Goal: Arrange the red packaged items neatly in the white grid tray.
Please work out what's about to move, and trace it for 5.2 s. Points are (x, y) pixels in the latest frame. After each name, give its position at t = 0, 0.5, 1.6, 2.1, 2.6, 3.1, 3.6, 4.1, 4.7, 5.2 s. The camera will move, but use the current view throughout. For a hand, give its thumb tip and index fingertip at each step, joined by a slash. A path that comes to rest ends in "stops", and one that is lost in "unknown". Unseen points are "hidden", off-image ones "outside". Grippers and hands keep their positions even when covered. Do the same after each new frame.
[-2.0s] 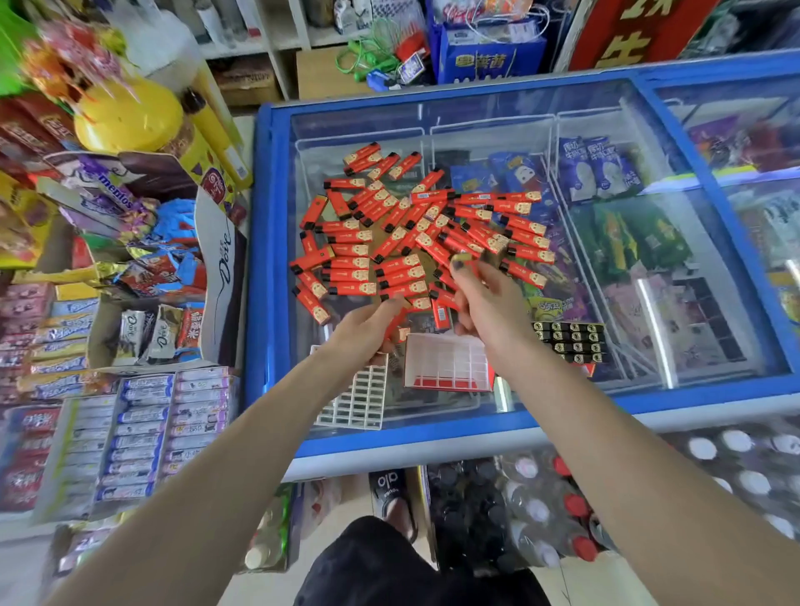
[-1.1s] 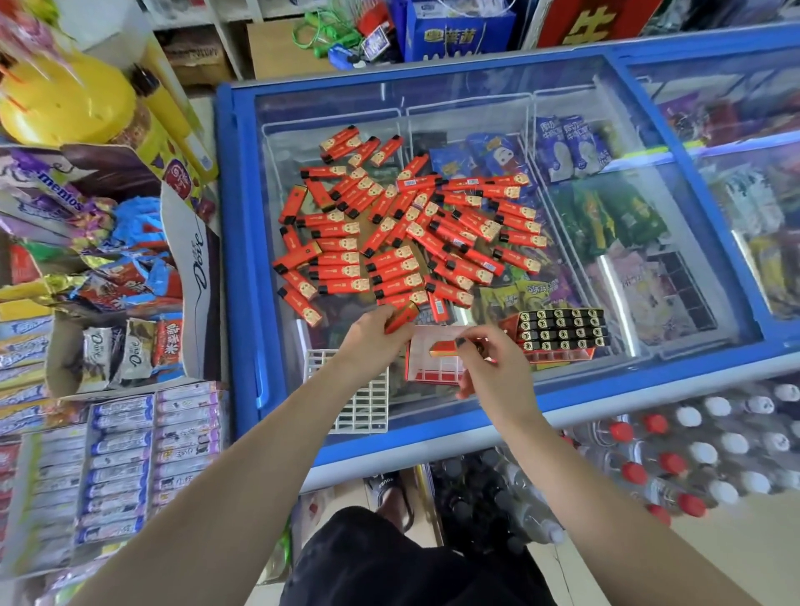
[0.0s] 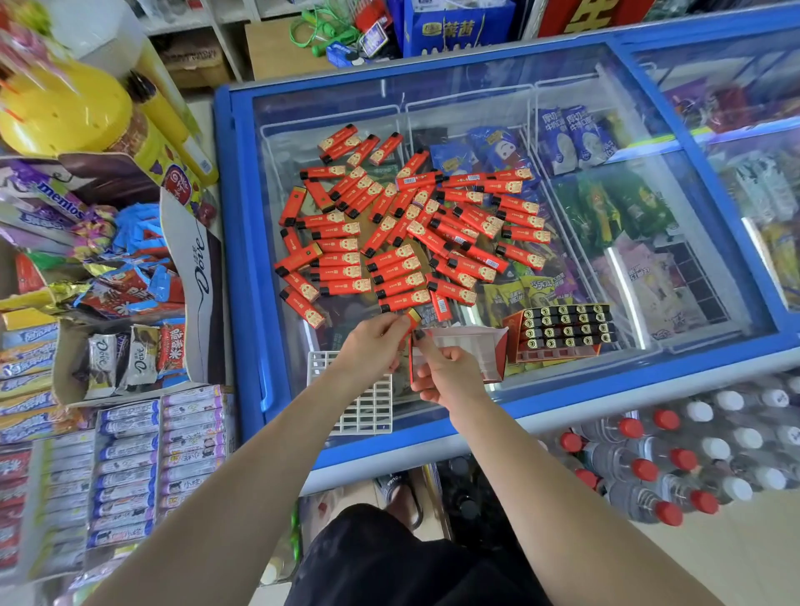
red lighter: (409, 320) (417, 327) (441, 336) (430, 337) (438, 338) stops
small bunch of red lighters: hidden hidden hidden hidden hidden hidden hidden (287, 195) (296, 199) (306, 180)
left hand: (404, 316)/(408, 338) (418, 323)/(413, 319) (418, 336)/(418, 334) (417, 338)/(415, 337) (419, 338)/(415, 336) (418, 326)/(412, 328) (308, 257)/(293, 235) (288, 202)/(270, 201) (299, 206)/(280, 209) (315, 189)/(303, 199)
right hand: (418, 333)/(422, 359) (451, 328)/(452, 312) (450, 343)/(453, 335) (441, 342)/(434, 334) (439, 341)/(439, 345) (440, 328)/(442, 364) (388, 262)/(390, 258) (328, 210)/(314, 177) (339, 209)/(322, 189) (390, 197)/(392, 172)

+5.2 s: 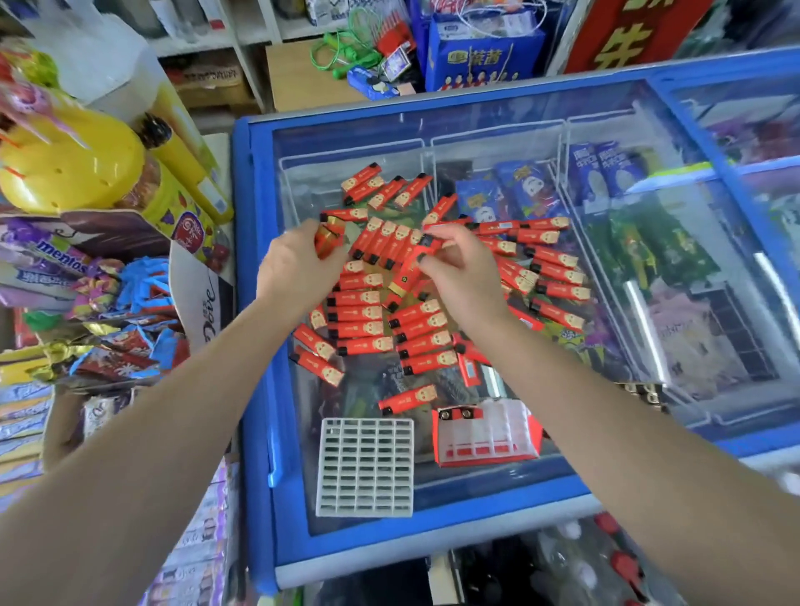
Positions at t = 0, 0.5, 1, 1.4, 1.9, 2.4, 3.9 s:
red lighter: (411, 266) (520, 404) (496, 412) (491, 412) stops
small bunch of red lighters: (329, 237) (446, 382) (446, 398) (445, 401) (469, 419) (480, 391) (452, 384)
red lighter: hidden hidden hidden hidden hidden (528, 422) (511, 414)
left hand: (338, 246)/(325, 258) (468, 386)/(450, 384) (466, 405)/(451, 401) (466, 406)/(446, 399) (490, 392)/(487, 399) (506, 392)/(501, 407) (477, 385)/(472, 377)
right hand: (422, 260)/(424, 233) (544, 392)/(543, 380) (511, 425)/(498, 412) (506, 429)/(492, 412) (514, 427)/(507, 400) (526, 438)/(535, 397) (532, 425)/(517, 400)

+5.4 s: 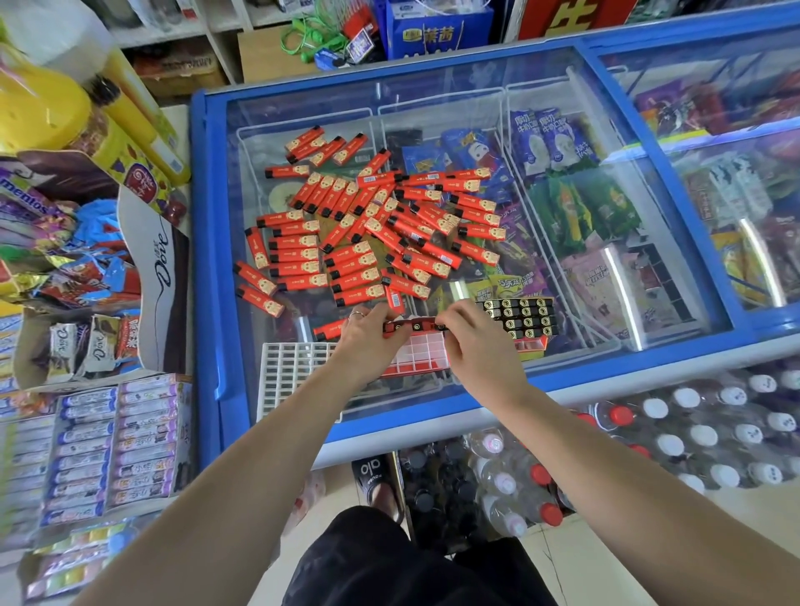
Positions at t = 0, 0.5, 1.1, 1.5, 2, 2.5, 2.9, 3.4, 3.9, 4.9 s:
red lighter: (439, 325) (429, 325) (418, 326) (418, 326) (418, 326) (418, 326) hidden hidden hidden hidden
bunch of red lighters: hidden hidden (355, 273) (356, 267) (371, 277) (293, 260) (250, 342) (260, 339) (262, 343) (255, 342)
red lighter: hidden hidden (395, 283) (393, 277) (401, 262) (357, 262) (311, 317) (313, 336) (290, 343) (277, 339)
red lighter: hidden hidden hidden hidden hidden (375, 267) (311, 346) (290, 377) stops
left hand: (408, 325)/(398, 322) (409, 323)/(396, 322) (346, 321)/(338, 304) (335, 279)/(340, 255) (366, 296)/(351, 251) (311, 276)/(306, 285) (257, 350)/(249, 354) (262, 356)/(250, 357) (274, 355)/(257, 361) (270, 358)/(258, 358)
right hand: (452, 334)/(441, 324) (445, 333)/(442, 330) (394, 291)/(401, 281) (398, 287)/(398, 283) (402, 271)/(402, 270) (357, 253)/(350, 255) (301, 326)/(301, 312) (292, 343)/(297, 323) (286, 342)/(286, 331) (266, 336)/(265, 327)

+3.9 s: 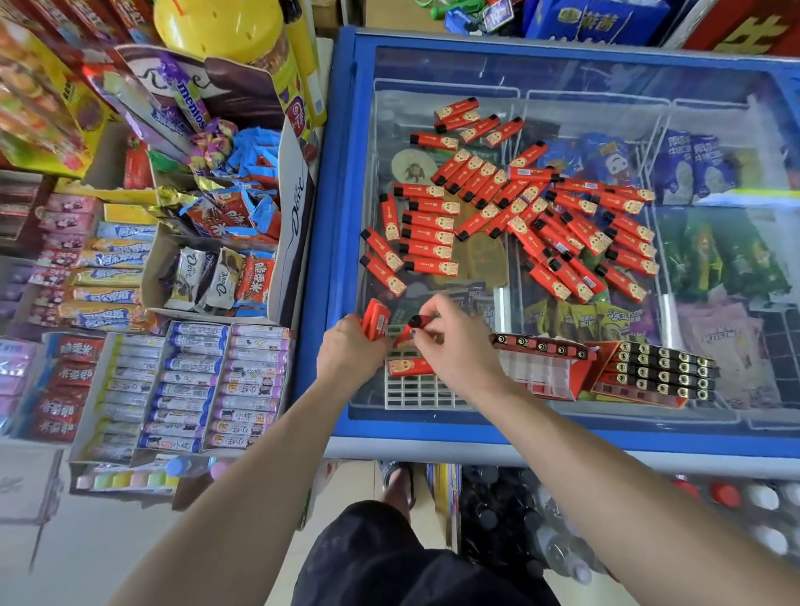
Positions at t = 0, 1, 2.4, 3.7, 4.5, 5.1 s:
bunch of red lighters: (375, 320) (371, 318) (367, 301) (371, 290) (388, 290) (398, 293)
red lighter: (410, 366) (410, 366) (438, 310) (412, 322) (457, 299) (440, 319)
left hand: (387, 336)/(367, 337) (386, 339)/(371, 335) (393, 322)/(373, 311) (391, 310)/(383, 309) (406, 308)/(392, 315) (414, 309)/(397, 303)
right hand: (416, 331)/(419, 319) (400, 320)/(399, 308) (448, 313)/(440, 302) (422, 333)/(416, 295) (468, 310)/(456, 300) (451, 319)/(447, 305)

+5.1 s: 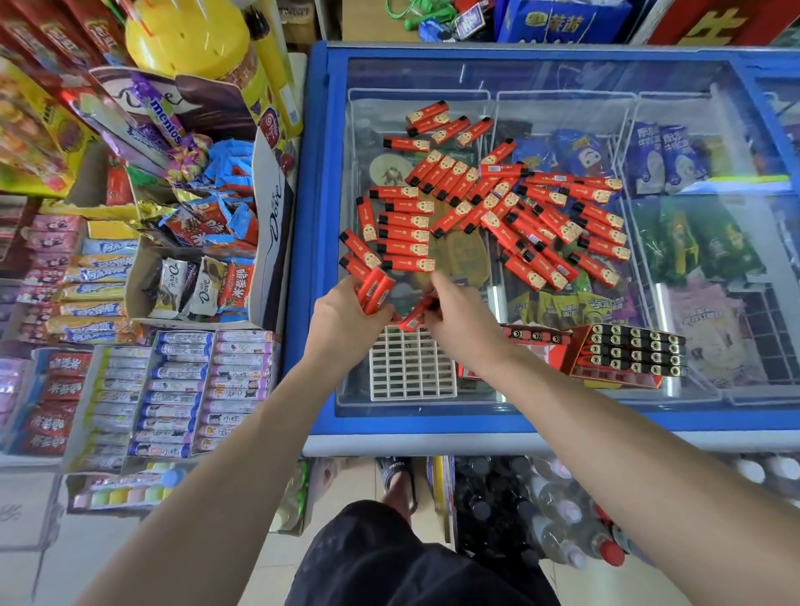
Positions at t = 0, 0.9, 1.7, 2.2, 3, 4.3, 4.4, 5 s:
bunch of red lighters: (375, 290) (376, 288) (401, 275) (377, 283) (387, 288) (385, 275) (398, 273) (401, 292)
red lighter: hidden hidden hidden (445, 275) (451, 294) (429, 318) stops
left hand: (390, 304)/(374, 299) (392, 298)/(376, 297) (431, 301)/(423, 297) (411, 288)/(390, 309) (399, 306)/(384, 308) (415, 277)/(395, 305) (423, 265)/(406, 304) (405, 241)/(415, 303)
right hand: (428, 312)/(423, 299) (415, 316)/(408, 307) (408, 277)/(412, 291) (448, 278)/(430, 263) (448, 296)/(442, 283) (432, 309)/(422, 272) (434, 289)/(421, 253) (462, 241)/(456, 232)

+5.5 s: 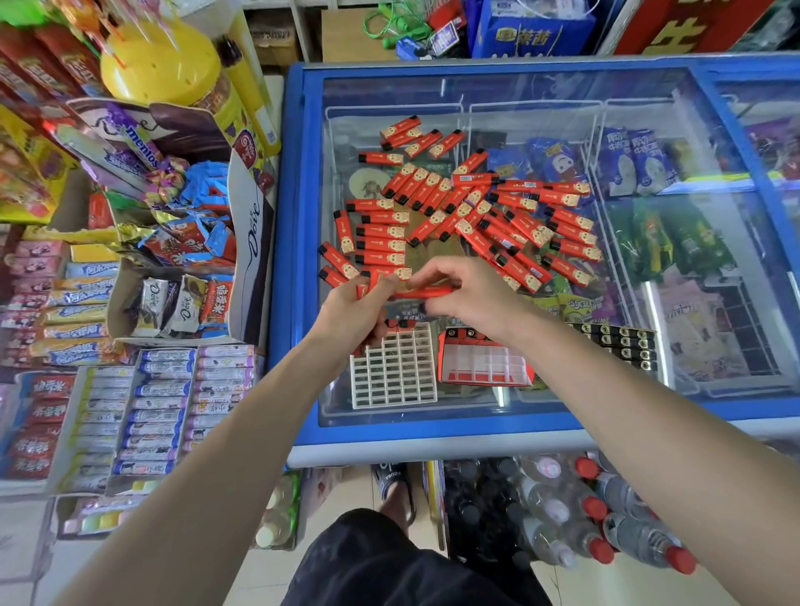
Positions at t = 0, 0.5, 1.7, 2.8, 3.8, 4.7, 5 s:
bunch of red lighters: (372, 287) (367, 282) (371, 311) (373, 310) (357, 296) (310, 339) (332, 345)
red lighter: (422, 292) (416, 292) (424, 318) stops
left hand: (395, 276)/(388, 302) (396, 288)/(387, 298) (379, 316)/(368, 322) (380, 312)/(372, 321) (377, 291)/(372, 307) (330, 325)/(332, 337) (349, 353)/(343, 349)
right hand: (425, 310)/(408, 291) (434, 299)/(436, 283) (429, 324)/(423, 313) (434, 320)/(428, 309) (421, 318)/(413, 284) (384, 339)/(381, 332) (379, 344)/(377, 334)

